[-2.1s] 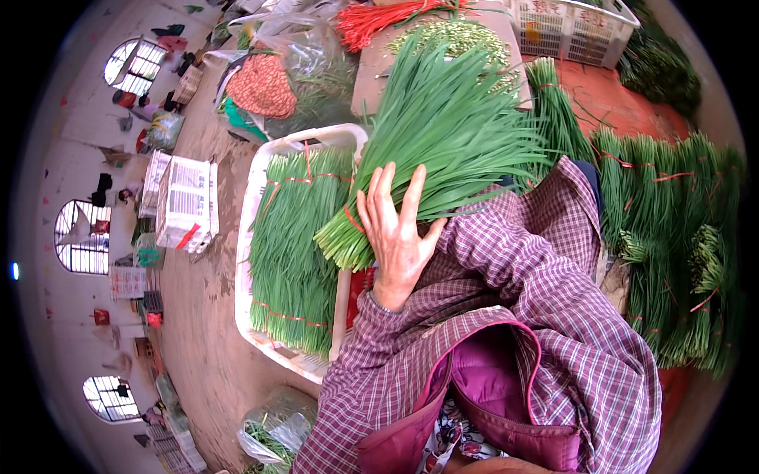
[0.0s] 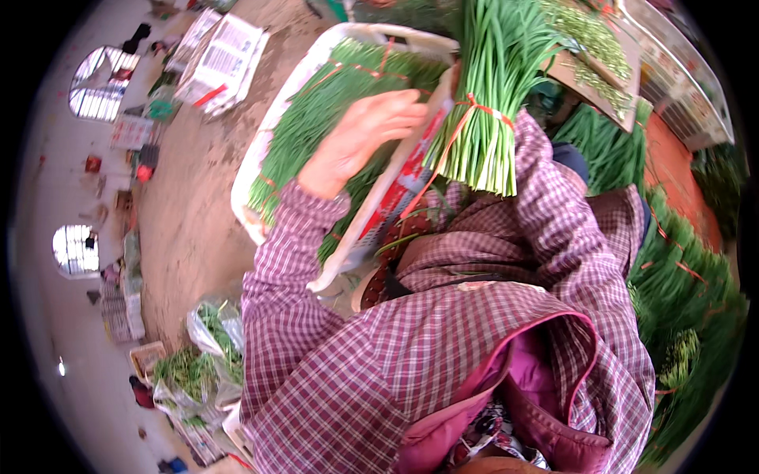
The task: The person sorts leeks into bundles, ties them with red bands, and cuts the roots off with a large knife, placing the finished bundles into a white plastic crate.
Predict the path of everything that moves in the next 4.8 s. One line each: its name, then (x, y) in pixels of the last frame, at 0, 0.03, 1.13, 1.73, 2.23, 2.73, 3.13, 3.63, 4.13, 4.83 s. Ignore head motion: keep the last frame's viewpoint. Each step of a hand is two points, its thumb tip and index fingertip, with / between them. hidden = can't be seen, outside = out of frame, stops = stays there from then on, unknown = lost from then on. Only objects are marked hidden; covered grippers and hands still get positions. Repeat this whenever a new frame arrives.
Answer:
leek bundle with red band: (496, 83) (493, 87) (365, 182) (372, 206) (444, 240) (442, 244) (441, 242) (443, 235) (432, 222) (369, 209)
left hand: (399, 101)/(417, 96) (406, 98)/(417, 92) (340, 227)/(336, 199) (360, 243)/(339, 192) (368, 174)/(368, 172) (371, 181)/(368, 176) (374, 176)/(369, 173) (368, 179)/(364, 182) (404, 251)/(395, 153) (355, 229)/(358, 208)
right hand: (502, 53)/(450, 47) (503, 49)/(451, 45) (394, 129)/(404, 116) (390, 216)/(339, 182) (441, 258)/(422, 245) (442, 265)/(427, 252) (443, 265)/(426, 250) (441, 262)/(421, 248) (446, 212)/(421, 195) (400, 213)/(352, 181)

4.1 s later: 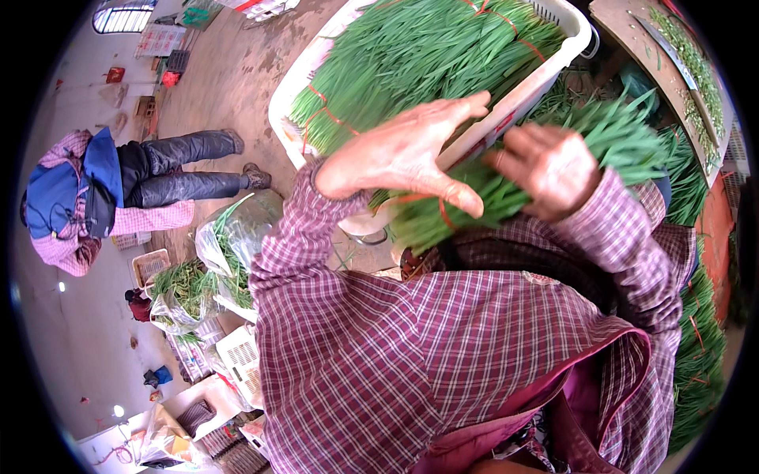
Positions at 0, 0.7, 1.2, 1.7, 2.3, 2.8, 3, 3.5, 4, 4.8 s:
leek bundle with red band: (498, 184) (421, 147) (418, 142) (437, 61) hidden hidden hidden hidden hidden hidden
leek bundle with red band: hidden hidden (661, 412) (661, 412) (661, 412) (659, 408) (657, 410) (715, 338) (660, 21) (609, 14)
large knife with wooden handle: (690, 85) (690, 85) (690, 85) (690, 85) (690, 85) (690, 85) (690, 85) (691, 88) (691, 91) (703, 102)
left hand: (473, 213)/(486, 98) (407, 167)/(411, 144) (411, 181)/(393, 132) (429, 124)/(423, 85) (518, 97)/(512, 69) (591, 100)/(580, 80) (631, 134)/(623, 118) (687, 244)/(720, 278) unknown
right hand: (521, 179)/(501, 153) (456, 160)/(410, 113) (446, 140)/(430, 115) (627, 107)/(641, 81) (645, 384)/(635, 389) (658, 400)/(641, 404) (657, 406)/(644, 402) (672, 337)/(680, 322) unknown

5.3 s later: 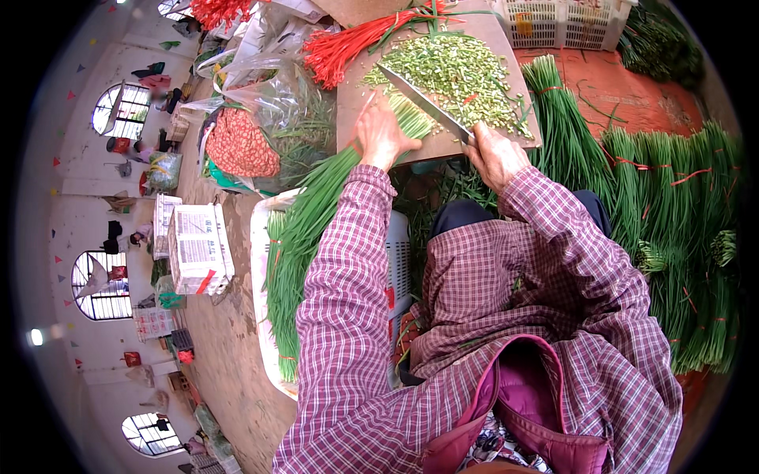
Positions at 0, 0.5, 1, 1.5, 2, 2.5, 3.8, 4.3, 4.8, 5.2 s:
leek bundle with red band: (342, 172) (341, 169) (341, 165) (344, 160) (364, 165) (363, 166) (355, 214) (354, 204) (374, 208) (376, 207)
large knife with wooden handle: (451, 123) (451, 126) (418, 114) (414, 111) (435, 90) (412, 99) (421, 92) (421, 92) (421, 93) (422, 118)
left hand: (413, 144)/(379, 99) (416, 141)/(390, 114) (413, 138)/(388, 112) (412, 141)/(386, 110) (385, 169)/(354, 114) (376, 164)/(355, 120) (336, 221)/(344, 187) (343, 222)/(354, 170) (376, 207)/(367, 178) (378, 210)/(369, 181)
right hand: (465, 148)/(477, 139) (460, 146)/(472, 136) (425, 130)/(437, 118) (432, 126)/(436, 122) (440, 100)/(442, 95) (403, 111)/(414, 101) (382, 99)/(383, 105) (401, 202)/(405, 197) (440, 108)/(435, 87) (439, 127)/(445, 117)

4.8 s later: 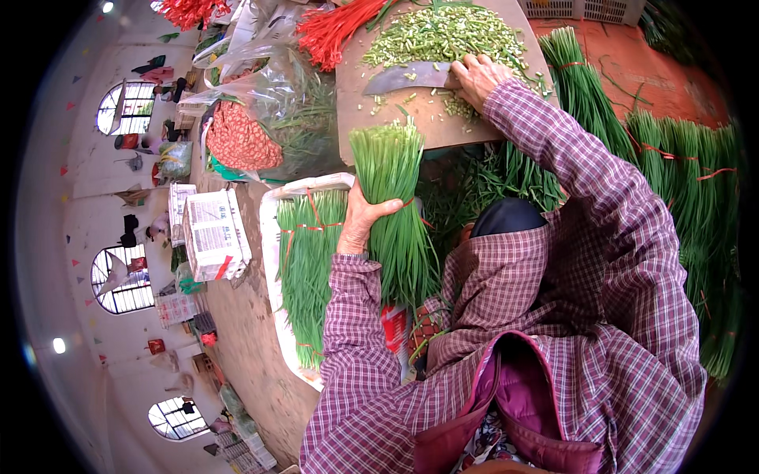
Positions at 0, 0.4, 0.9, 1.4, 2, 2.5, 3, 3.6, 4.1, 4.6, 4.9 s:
leek bundle with red band: (394, 213) (396, 214) (398, 217) (392, 238) (330, 247) (354, 237) (336, 231) (340, 246) (330, 239) (327, 247) (345, 240)
large knife with wooden handle: (441, 76) (445, 107) (425, 131) (414, 74) (412, 87) (448, 80) stops
single loose leek leaf: hidden hidden hidden hidden hidden hidden (307, 211) (322, 215) (372, 274) (466, 338) (478, 318)
left hand: (396, 202)/(385, 168) (399, 206)/(387, 171) (398, 205)/(389, 173) (385, 217)/(383, 187) (297, 226)/(286, 186) (352, 269)/(281, 248) (343, 254)/(335, 222) (364, 258)/(344, 234) (350, 268)/(343, 243) (348, 271)/(348, 242) (360, 264)/(345, 237)
right hand: (462, 89)/(455, 65) (463, 114)/(470, 102) (447, 133)/(450, 121) (413, 91)/(413, 66) (415, 111)/(413, 97) (347, 184)/(324, 200) (359, 266)/(344, 193) (325, 235)/(323, 219) (356, 289)/(351, 281) (387, 346)/(384, 329) (343, 222)/(343, 169)

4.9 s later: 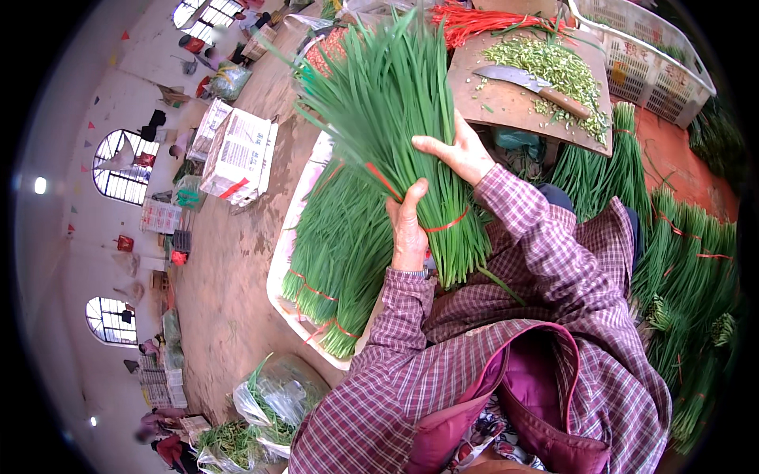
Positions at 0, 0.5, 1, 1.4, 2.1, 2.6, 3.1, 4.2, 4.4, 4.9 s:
leek bundle with red band: (413, 160) (414, 160) (463, 144) (432, 157) (421, 164) (427, 169) (449, 158) (443, 193) (460, 177) (448, 195)
left hand: (420, 183)/(410, 161) (403, 182)/(397, 165) (434, 187)/(416, 159) (418, 180)/(417, 158) (398, 180)/(395, 164) (413, 173)/(405, 160) (359, 214)/(363, 197) (472, 219)/(385, 178) (467, 298)/(426, 245) (349, 217)/(360, 171)
right hand: (424, 140)/(438, 105) (439, 127)/(449, 104) (460, 171)/(456, 149) (438, 187)/(433, 162) (440, 160)/(433, 153) (437, 154)/(447, 133) (478, 122)/(457, 126) (456, 157)/(422, 156) (494, 136)/(447, 140) (467, 146)/(419, 162)

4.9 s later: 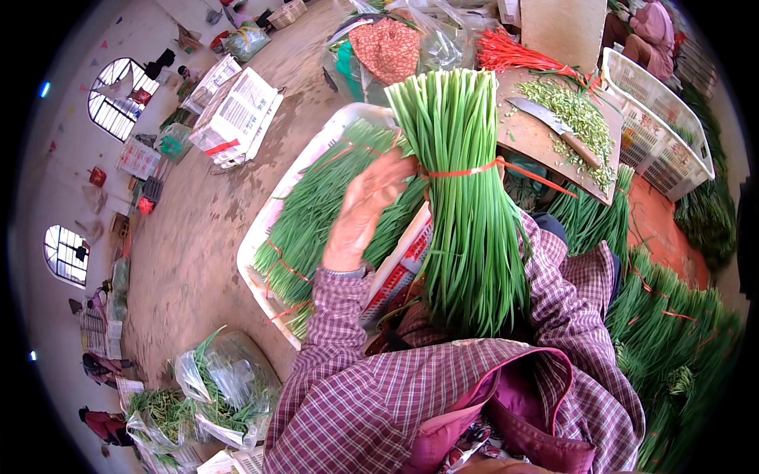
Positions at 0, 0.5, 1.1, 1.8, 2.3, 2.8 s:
leek bundle with red band: (467, 201) (419, 173) (400, 190) (398, 169) (380, 192) (337, 174)
left hand: (393, 188)/(402, 151) (397, 184)/(395, 147) (374, 187)/(380, 163) (334, 198)/(343, 150) (363, 184)/(356, 166) (345, 186)/(333, 168)
right hand: (498, 162)/(449, 163) (406, 194)/(431, 129) (414, 236)/(413, 150) (444, 216)/(441, 157) (456, 151)/(464, 108) (384, 183)/(339, 148)

